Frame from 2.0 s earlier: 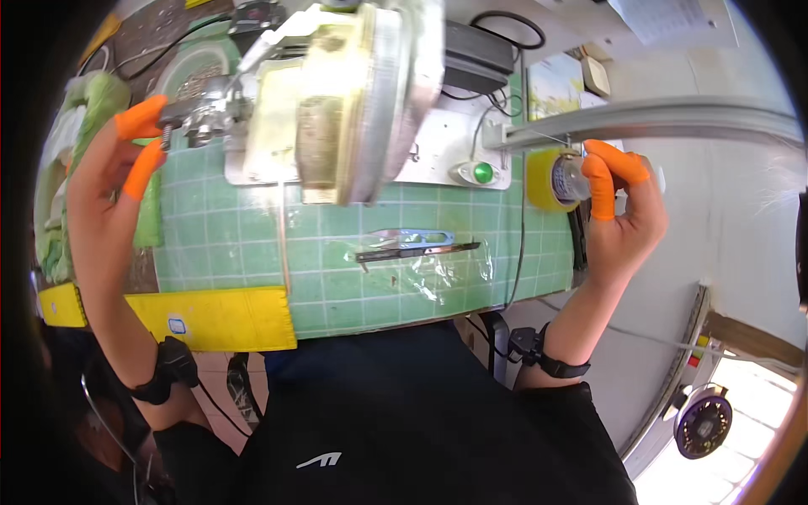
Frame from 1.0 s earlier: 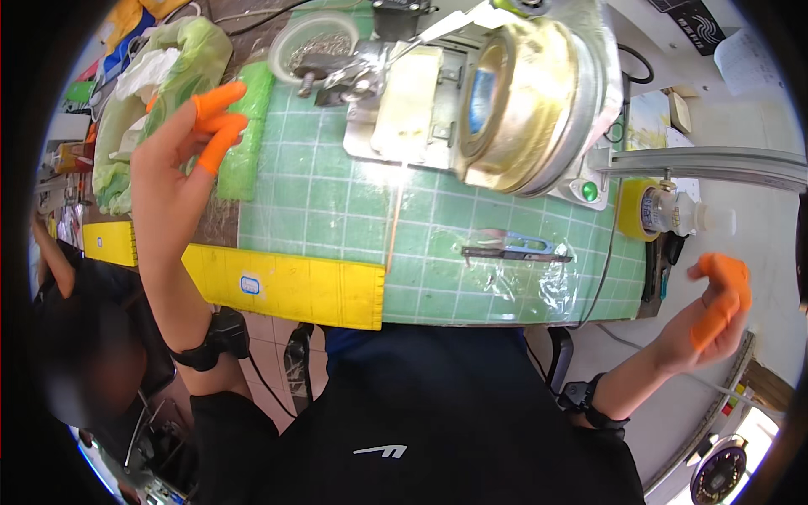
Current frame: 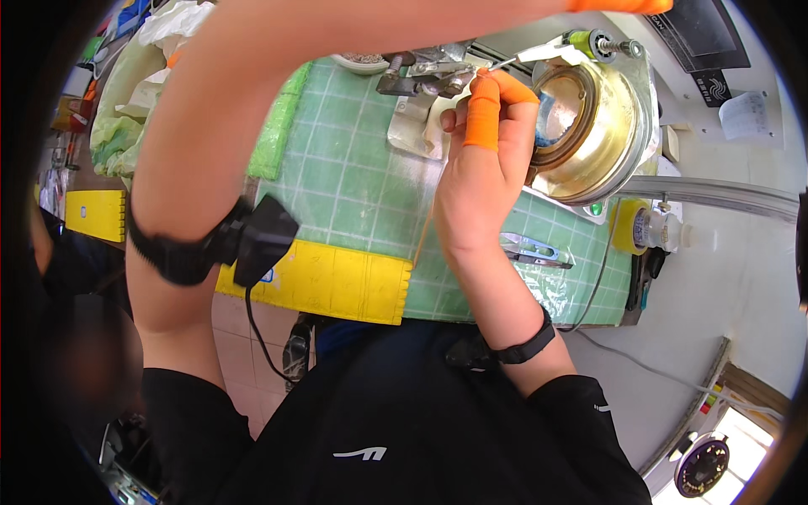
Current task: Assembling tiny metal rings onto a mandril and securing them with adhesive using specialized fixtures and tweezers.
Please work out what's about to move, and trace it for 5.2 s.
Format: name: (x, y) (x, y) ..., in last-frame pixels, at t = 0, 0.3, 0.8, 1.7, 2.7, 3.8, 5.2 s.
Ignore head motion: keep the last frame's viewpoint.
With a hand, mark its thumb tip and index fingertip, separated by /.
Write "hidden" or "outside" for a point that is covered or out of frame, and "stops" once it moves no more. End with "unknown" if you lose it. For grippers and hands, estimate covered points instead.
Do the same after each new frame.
left hand: (576, 23)/outside (498, 35)/(534, 17) (447, 78)/(475, 73) (457, 74)/(481, 54) (365, 247)/(360, 219) (383, 221)/(392, 202) (467, 104)/(478, 91)
right hand: (481, 87)/(481, 73) (484, 61)/(479, 50) (485, 100)/(479, 78) (482, 115)/(475, 109) (479, 99)/(483, 67) (490, 101)/(484, 97) (481, 126)/(470, 109)

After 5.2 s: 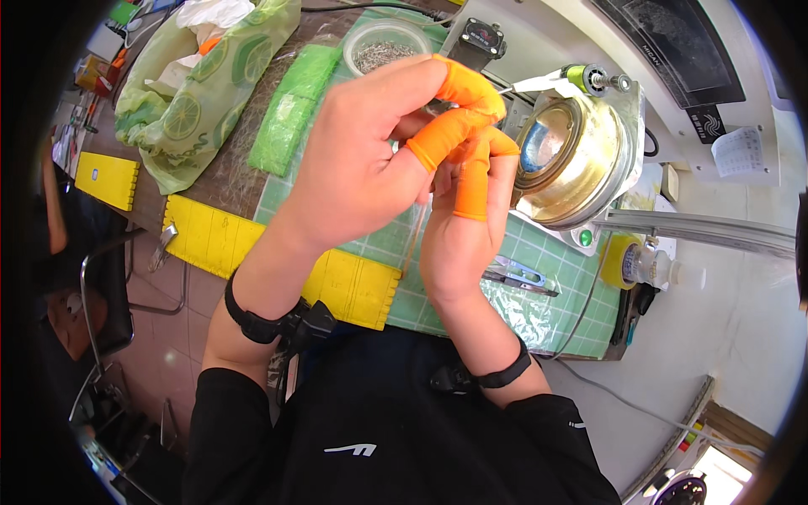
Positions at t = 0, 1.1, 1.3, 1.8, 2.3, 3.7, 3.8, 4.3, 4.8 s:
thin wooden stick: (414, 234) (414, 234) (414, 234) (424, 200) (448, 230) (438, 229) stops
left hand: (461, 127)/(473, 116) (290, 36)/outside (479, 98)/(501, 93) (390, 289)/(393, 280) (397, 259)/(397, 251) (417, 265)/(409, 256) (423, 272)/(412, 264) outside (404, 50)/(419, 48)
right hand: (474, 148)/(467, 132) (460, 74)/(464, 67) (482, 71)/(485, 68) (432, 256)/(415, 226) (442, 229)/(442, 199) (541, 269)/(568, 232) (586, 264)/(608, 230) (628, 280)/(630, 252) (623, 278)/(609, 260)

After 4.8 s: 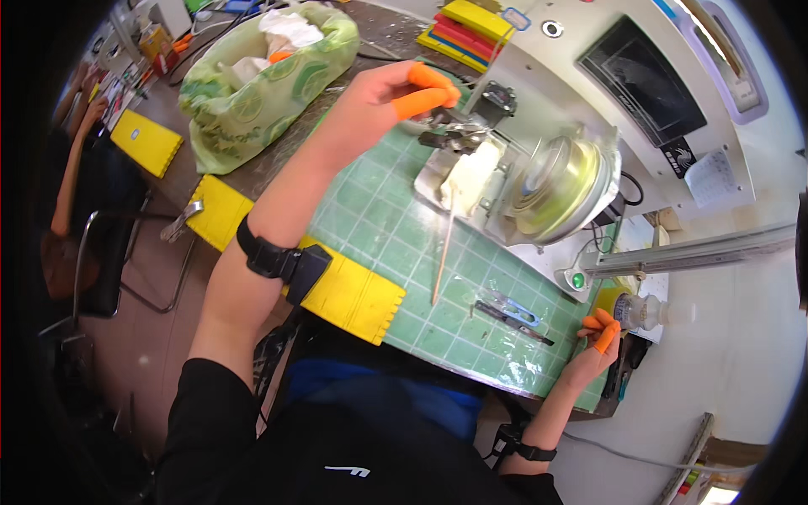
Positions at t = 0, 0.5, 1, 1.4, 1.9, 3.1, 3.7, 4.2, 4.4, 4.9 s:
left hand: (439, 97)/(449, 98) (376, 94)/(396, 81) (349, 85)/(368, 69) (348, 82)/(369, 70) (345, 79)/(367, 64) (363, 89)/(389, 74) (414, 87)/(430, 87) (406, 89)/(432, 82) (401, 90)/(428, 83) (401, 95)/(425, 87)
right hand: (615, 325)/(601, 310) (600, 323)/(587, 314) (591, 321)/(578, 315) (591, 322)/(579, 315) (593, 322)/(579, 317) (601, 330)/(586, 322) (618, 329)/(604, 317) stops

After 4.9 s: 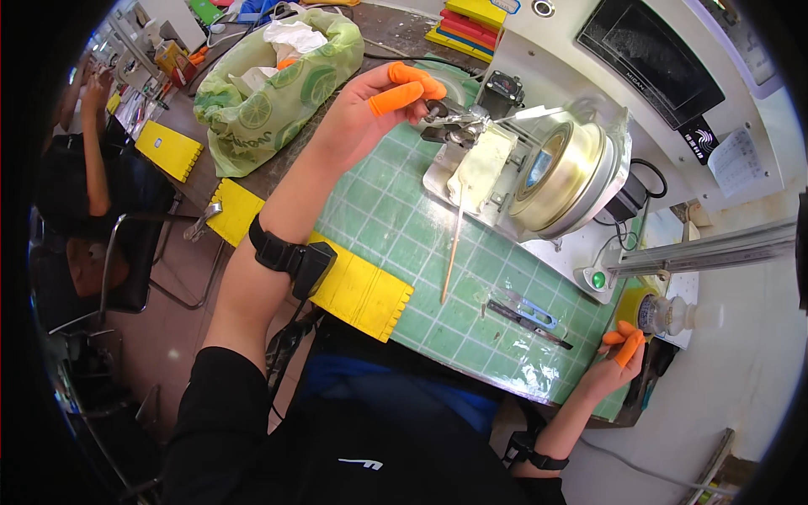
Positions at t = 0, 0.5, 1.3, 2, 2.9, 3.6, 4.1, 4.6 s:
blue thread snips: (530, 311) (530, 311) (530, 311) (530, 311) (535, 314) (486, 196) (491, 176) (488, 179)
left hand: (400, 90)/(424, 81) (402, 90)/(422, 83) (395, 89)/(421, 82) (407, 94)/(427, 85) (474, 118)/(474, 119) (487, 111)/(493, 106) unknown
right hand: (636, 334)/(621, 322) (637, 333)/(620, 323) (635, 331)/(617, 320) (577, 330)/(577, 320) (529, 332)/(533, 313) (529, 193)/(445, 181) (522, 172)/(482, 175) (515, 181)/(472, 183)

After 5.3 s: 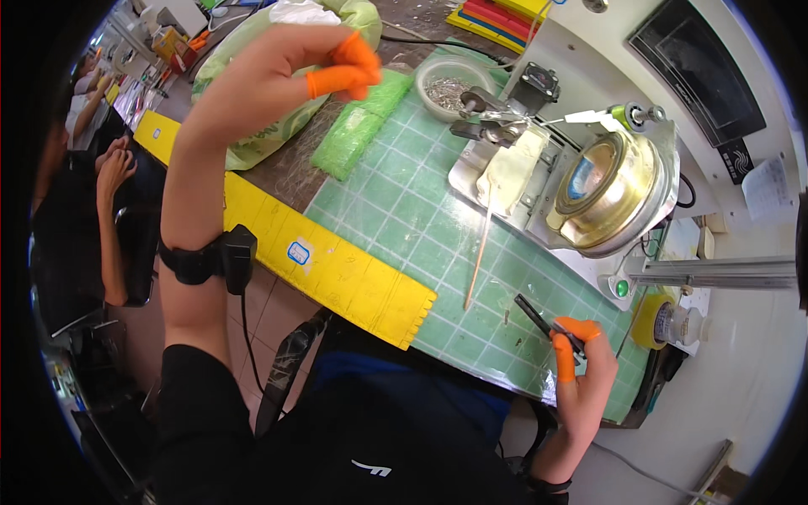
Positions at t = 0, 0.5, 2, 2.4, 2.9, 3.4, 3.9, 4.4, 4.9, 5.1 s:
blue thread snips: (564, 336) (540, 309) hidden hidden hidden (560, 328) stops
small white glue bottle: (717, 331) (717, 331) hidden hidden hidden hidden hidden (762, 368) (735, 196) (710, 167)
left hand: (358, 81)/(373, 74) (394, 141)/(387, 101) (506, 118)/(522, 103) (510, 119)/(505, 112) (541, 133)/(535, 108) (495, 187)/(514, 173) (506, 141)/(519, 130) (527, 170)/(526, 155) (534, 173)/(538, 152) (539, 167)/(544, 148)
right hand: (558, 339)/(564, 326) (546, 347)/(552, 322) (564, 137)/(556, 130) (560, 139)/(556, 129) (566, 139)/(554, 134) (518, 197)/(523, 178) (696, 361)/(688, 338) (757, 379)/(766, 362) (786, 221)/(745, 144) (732, 199)/(728, 153)

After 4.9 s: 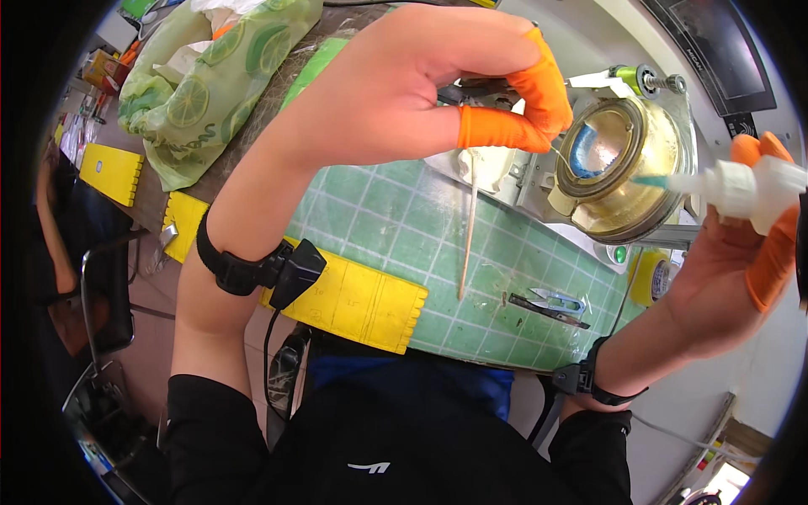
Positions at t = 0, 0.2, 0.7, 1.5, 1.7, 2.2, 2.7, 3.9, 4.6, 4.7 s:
black tweezers: (549, 312) (549, 312) (549, 312) (549, 312) (549, 312) (549, 312) (522, 324) (724, 230) (685, 226) (681, 230)
small white glue bottle: (765, 192) (739, 153) (723, 143) (761, 347) (754, 313) (733, 300) (752, 304) hidden hidden hidden
left hand: (522, 147)/(528, 122) (536, 145)/(541, 120) (539, 143)/(542, 119) (487, 134)/(494, 115) (480, 132)/(481, 116) (493, 154)/(502, 140) (495, 148)/(503, 137) (524, 153)/(519, 128) stops

